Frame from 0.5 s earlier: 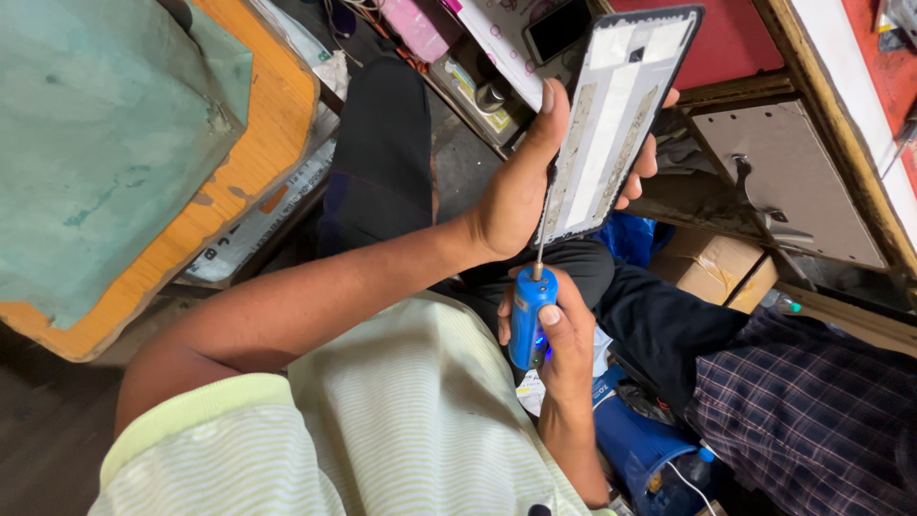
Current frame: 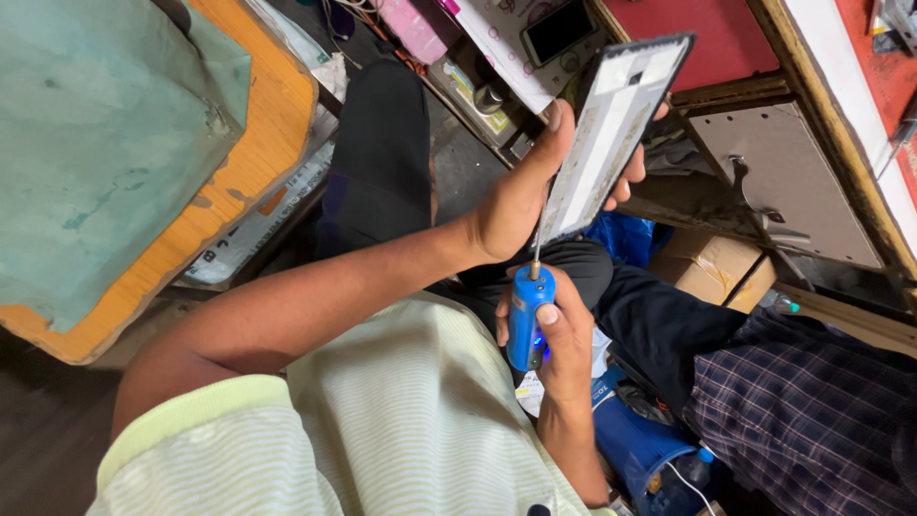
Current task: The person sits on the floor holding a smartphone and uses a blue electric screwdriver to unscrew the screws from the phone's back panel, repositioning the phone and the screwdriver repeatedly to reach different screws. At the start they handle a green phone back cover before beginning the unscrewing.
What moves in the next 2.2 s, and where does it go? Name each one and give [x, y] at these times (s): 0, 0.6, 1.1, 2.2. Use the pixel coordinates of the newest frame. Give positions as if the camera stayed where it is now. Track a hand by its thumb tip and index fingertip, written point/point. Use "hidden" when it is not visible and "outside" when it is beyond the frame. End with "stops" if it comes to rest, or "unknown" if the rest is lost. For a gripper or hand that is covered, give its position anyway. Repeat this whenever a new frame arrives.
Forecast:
phone panel with black edges: [610, 138] [609, 145] [601, 159] [590, 169]
blue electric screwdriver: [529, 305] [540, 302] [548, 296] [546, 294]
left hand: [550, 104]/[650, 115] [552, 109]/[655, 125] [561, 128]/[639, 138] [550, 136]/[634, 143]
right hand: [552, 306]/[519, 272] [556, 303]/[530, 268] [559, 298]/[541, 265] [547, 295]/[541, 265]

